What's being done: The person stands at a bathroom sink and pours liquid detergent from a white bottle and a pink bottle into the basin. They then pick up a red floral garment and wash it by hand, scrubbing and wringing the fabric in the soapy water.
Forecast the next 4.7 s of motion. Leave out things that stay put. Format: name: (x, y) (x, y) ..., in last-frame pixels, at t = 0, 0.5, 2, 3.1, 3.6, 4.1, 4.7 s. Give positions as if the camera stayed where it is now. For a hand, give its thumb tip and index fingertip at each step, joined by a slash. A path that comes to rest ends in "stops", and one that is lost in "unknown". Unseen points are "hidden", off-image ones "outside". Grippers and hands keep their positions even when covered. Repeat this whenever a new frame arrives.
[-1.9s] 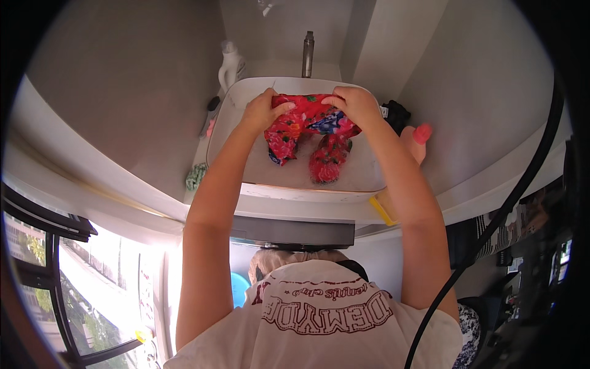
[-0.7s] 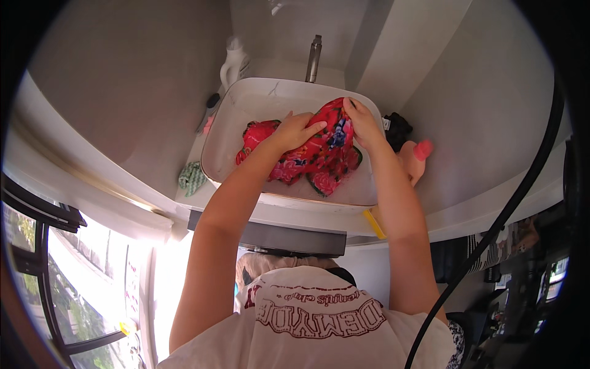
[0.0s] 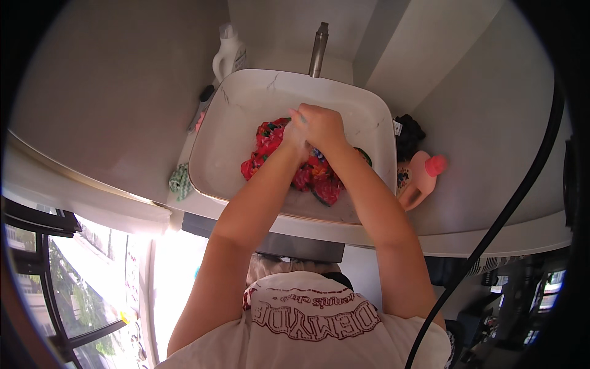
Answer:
red floral garment: (304, 162) (308, 154) (309, 150) (304, 144) (302, 151) (293, 159) (302, 148)
left hand: (305, 107)/(314, 117) (307, 98)/(314, 103) (312, 108)/(318, 109) (272, 94)/(287, 96) (325, 114)/(315, 109) (294, 111)/(304, 112) (281, 88)/(304, 95)
right hand: (288, 118)/(305, 121) (331, 110)/(326, 116) (342, 95)/(340, 103) (332, 120)/(327, 123) (334, 101)/(326, 108) (275, 127)/(291, 132) (323, 125)/(316, 128)

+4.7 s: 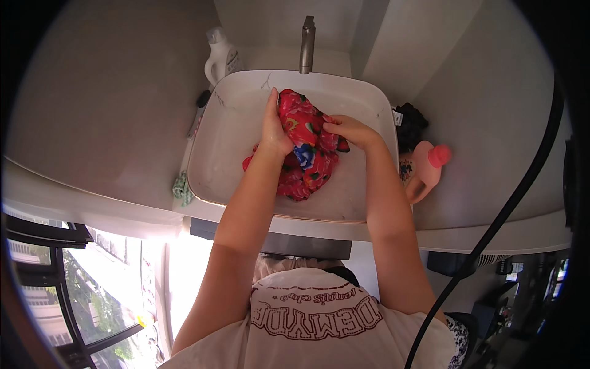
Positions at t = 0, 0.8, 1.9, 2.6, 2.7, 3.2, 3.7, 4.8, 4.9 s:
red floral garment: (301, 148) (295, 162) (304, 155) (305, 155) (300, 160) (302, 161) (307, 157) (311, 148) (311, 148)
left hand: (274, 88)/(299, 94) (300, 106)/(309, 108) (307, 101)/(311, 100) (298, 102)/(304, 98) (291, 104)/(301, 106) (299, 105)/(315, 111) (294, 95)/(293, 93) (298, 100)/(300, 98) (300, 101)/(303, 99)
right hand: (322, 122)/(316, 125) (286, 120)/(298, 117) (344, 88)/(327, 92) (321, 105)/(321, 98) (295, 120)/(303, 117) (314, 102)/(324, 112) (325, 101)/(323, 98) (339, 88)/(329, 96) (339, 88)/(332, 95)

